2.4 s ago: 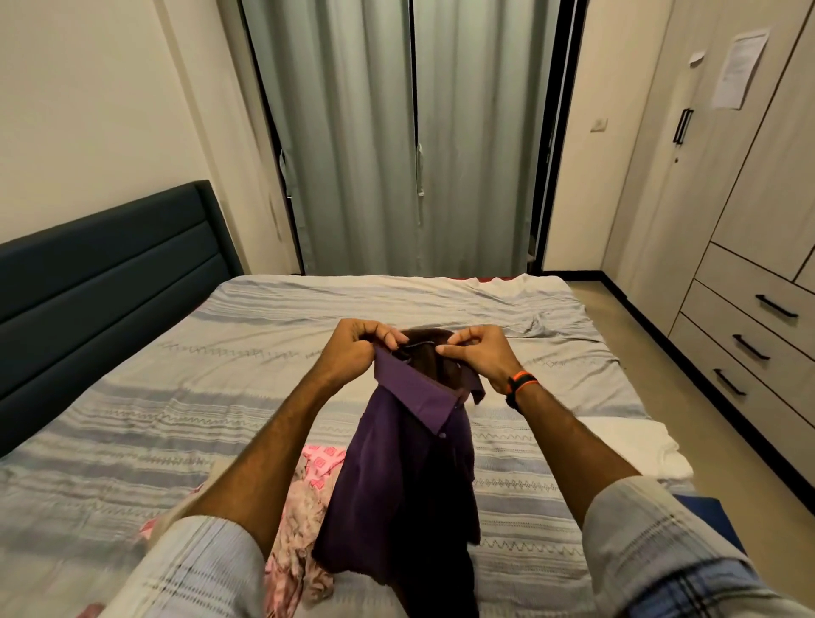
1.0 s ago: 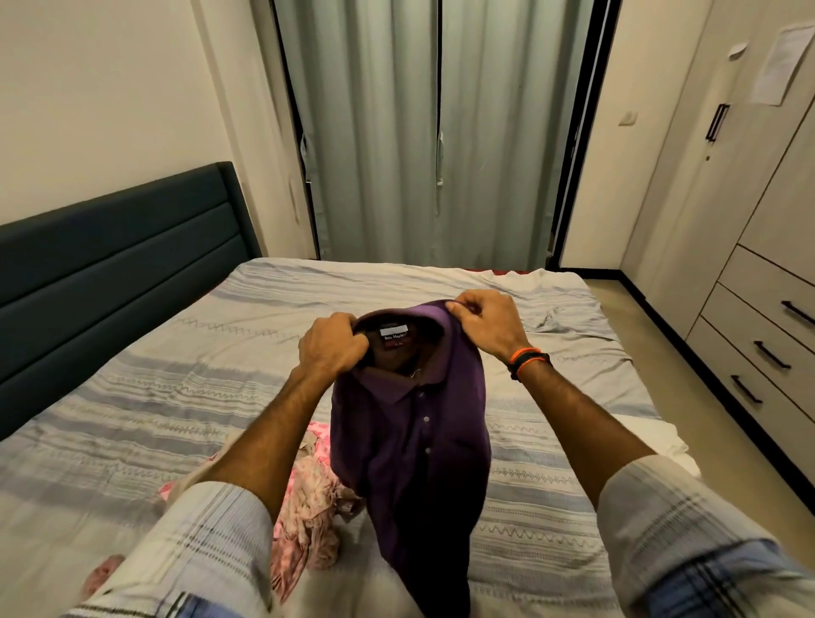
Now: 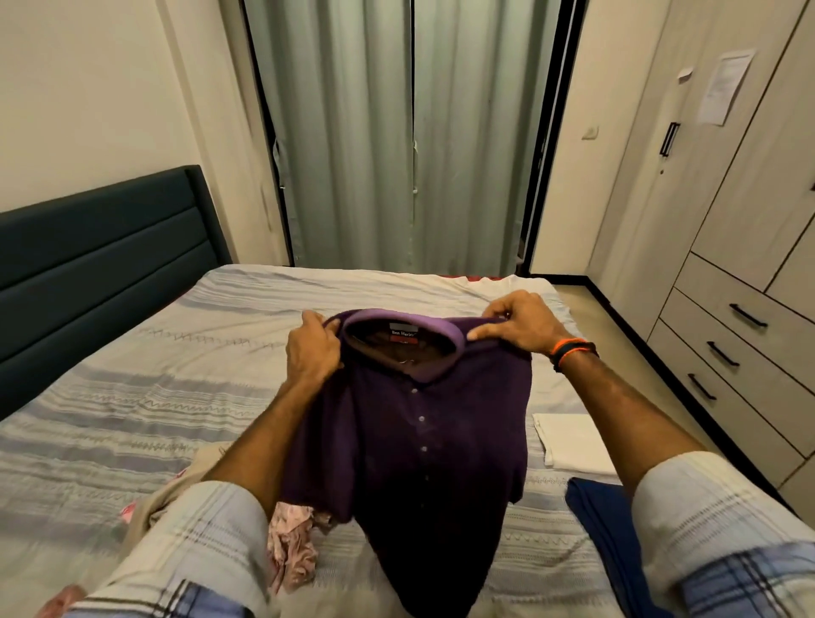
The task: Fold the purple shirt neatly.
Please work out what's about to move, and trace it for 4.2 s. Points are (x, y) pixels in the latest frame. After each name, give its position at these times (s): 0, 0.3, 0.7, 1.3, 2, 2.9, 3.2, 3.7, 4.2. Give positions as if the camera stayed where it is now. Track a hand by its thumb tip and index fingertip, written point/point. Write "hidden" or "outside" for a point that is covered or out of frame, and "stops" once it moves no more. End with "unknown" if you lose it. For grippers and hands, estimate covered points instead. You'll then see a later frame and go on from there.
purple shirt: (423, 452) (408, 448) (418, 450) (423, 428) (423, 423) (435, 373) (439, 383) (446, 410) (439, 359)
left hand: (329, 317)/(319, 326) (347, 330)/(330, 332) (324, 318)/(316, 327) (339, 321)/(319, 317) (326, 286)/(331, 301) (326, 220)/(324, 229) (337, 236)/(336, 258) (355, 267)/(355, 288) (369, 220)/(368, 226)
right hand: (468, 334)/(484, 335) (485, 328)/(502, 338) (489, 315)/(499, 330) (509, 283)/(524, 303) (517, 287)/(519, 298) (553, 218)/(558, 234) (556, 237)/(566, 250) (537, 274)/(545, 288) (523, 223)/(526, 231)

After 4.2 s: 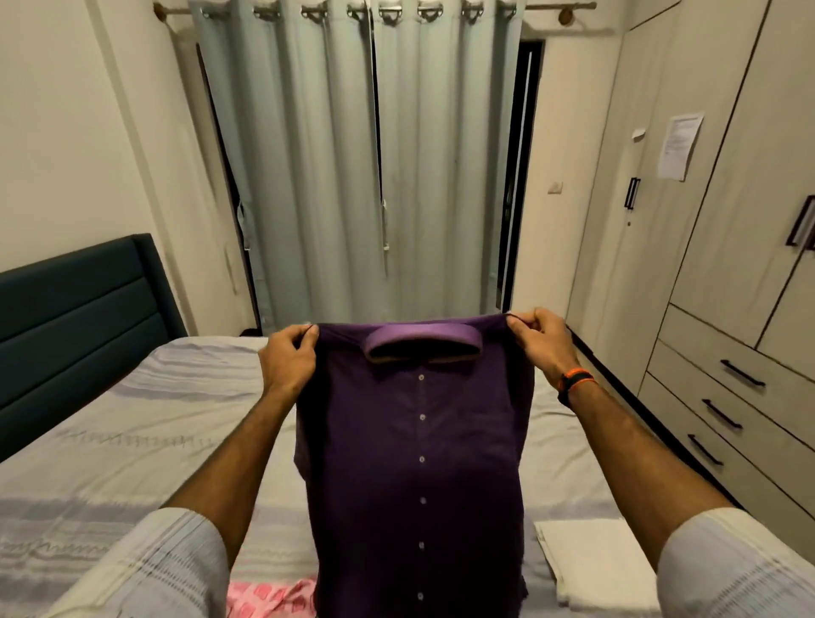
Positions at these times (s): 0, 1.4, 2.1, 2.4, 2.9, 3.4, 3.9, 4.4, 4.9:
purple shirt: (418, 469) outside outside outside outside outside outside outside outside
left hand: (314, 326)/(314, 330) outside outside outside outside outside outside outside outside
right hand: (507, 319)/(513, 328) outside outside outside outside outside outside outside outside

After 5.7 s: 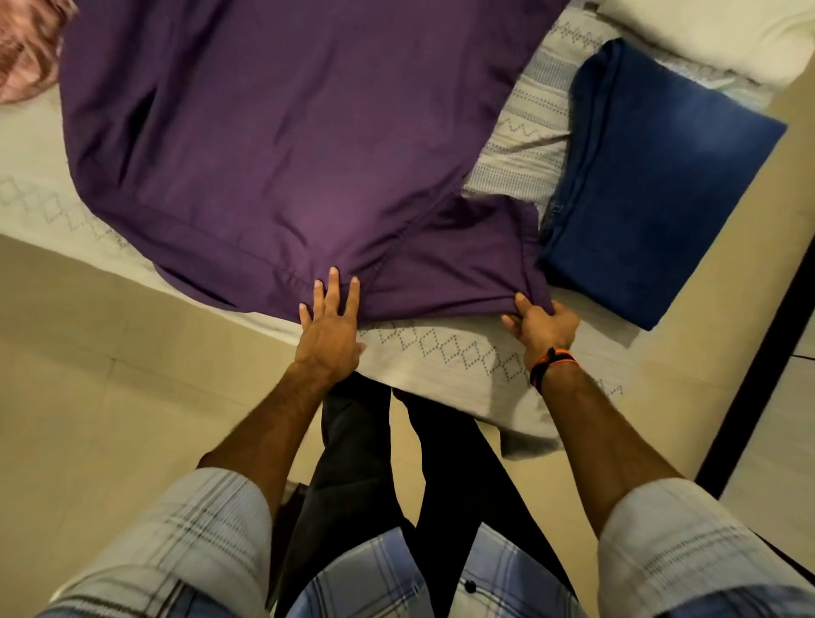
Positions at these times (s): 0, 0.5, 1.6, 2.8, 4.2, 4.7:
purple shirt: (312, 115) (308, 124) (318, 118) (341, 89) stops
left hand: (364, 344)/(351, 277) (352, 350)/(341, 284) (336, 310)/(309, 272) (430, 124)/(437, 50) (457, 30)/outside (296, 175)/(282, 99)
right hand: (515, 297)/(524, 299) (512, 326)/(517, 334) (458, 323)/(496, 309) (490, 108)/(529, 97) (494, 3)/outside (354, 170)/(401, 142)

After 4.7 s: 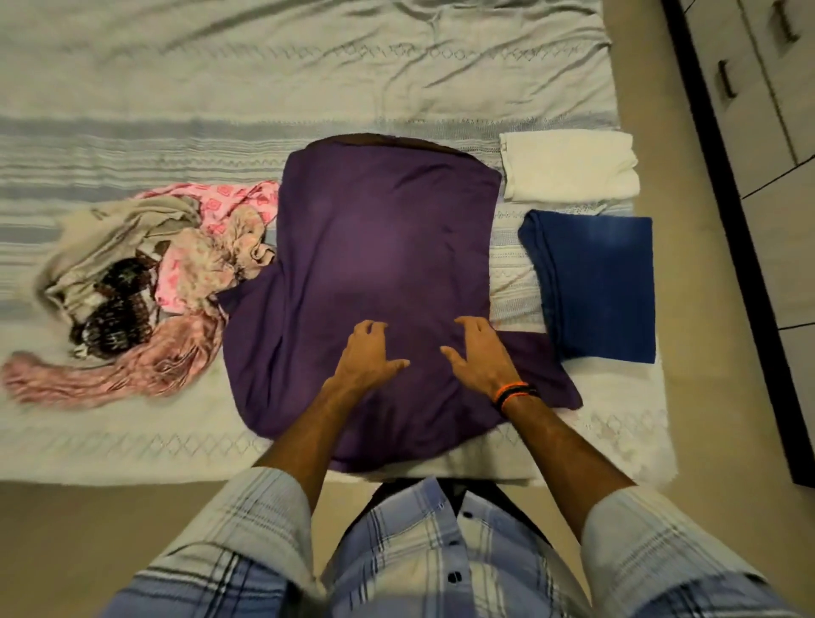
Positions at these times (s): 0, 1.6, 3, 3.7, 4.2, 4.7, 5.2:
purple shirt: (382, 299) (382, 299) (376, 293) (376, 295) (367, 290) (373, 295) (367, 289)
left hand: (410, 364)/(382, 325) (191, 391)/(192, 349) (173, 311)/(173, 300) (186, 319)/(172, 320) (155, 339)/(147, 324) (151, 351)/(151, 329) (164, 356)/(159, 323)
right hand: (444, 349)/(459, 323) (213, 414)/(238, 391) (226, 349)/(258, 312) (234, 412)/(236, 399) (220, 427)/(231, 406) (240, 434)/(240, 415) (236, 416)/(244, 401)

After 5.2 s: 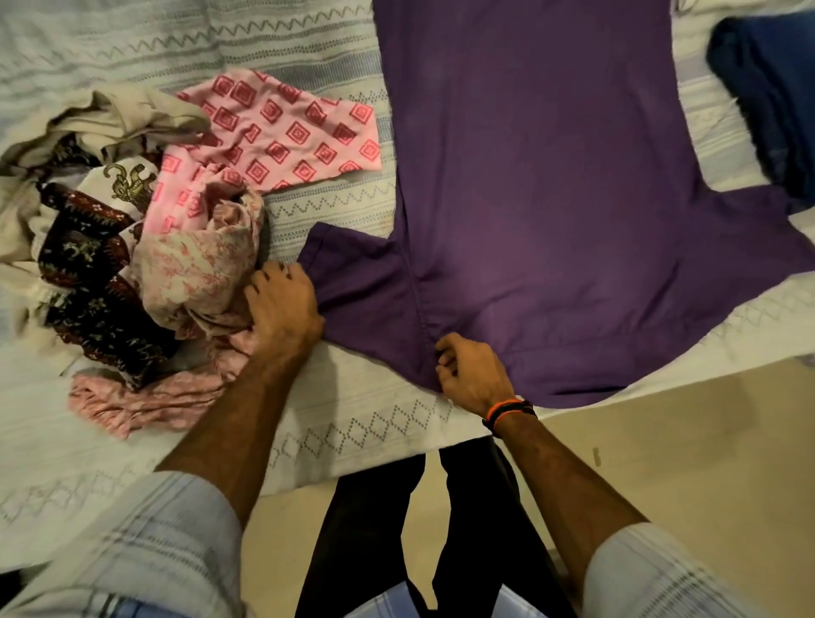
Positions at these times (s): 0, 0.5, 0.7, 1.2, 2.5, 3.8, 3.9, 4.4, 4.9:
purple shirt: (541, 172) (542, 186) (535, 184) stops
left hand: (311, 319)/(288, 275) (402, 242)/(381, 228) (366, 248)/(346, 244) (398, 239)/(389, 231) (418, 89)/(406, 56) (409, 137)/(379, 88) (416, 171)/(379, 124) (496, 343)/(452, 285) (674, 424)/(615, 372)
right hand: (440, 370)/(437, 351) (437, 291)/(449, 249) (436, 276)/(453, 234) (445, 245)/(459, 217) (425, 99)/(430, 68) (423, 131)/(437, 92) (433, 161)/(449, 120) (537, 330)/(562, 282) (745, 423)/(756, 374)

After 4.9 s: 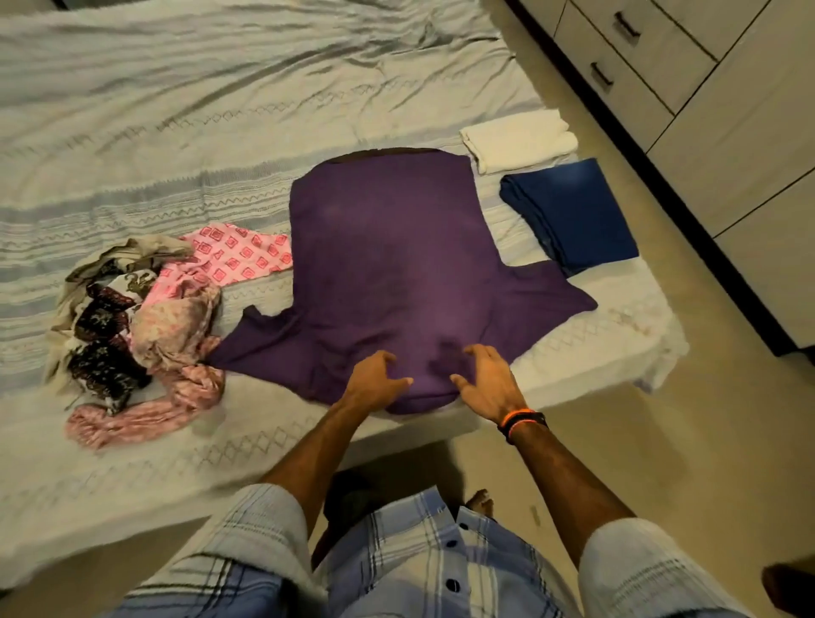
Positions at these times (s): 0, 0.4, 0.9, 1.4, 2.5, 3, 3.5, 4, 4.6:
purple shirt: (397, 278) (397, 278) (397, 278) (388, 275) (381, 281) (380, 286) (376, 290) stops
left hand: (411, 380)/(390, 359) (479, 374)/(454, 357) (525, 326)/(503, 315) (532, 344)/(510, 332) (436, 347)/(439, 340) (405, 331)/(403, 347) (383, 367)/(373, 371) (375, 383)/(368, 383) (385, 375)/(359, 382)
right hand: (454, 377)/(465, 352) (532, 365)/(541, 342) (571, 316)/(580, 304) (570, 303)/(591, 312) (426, 342)/(423, 334) (489, 357)/(496, 339) (506, 369)/(495, 357) stops

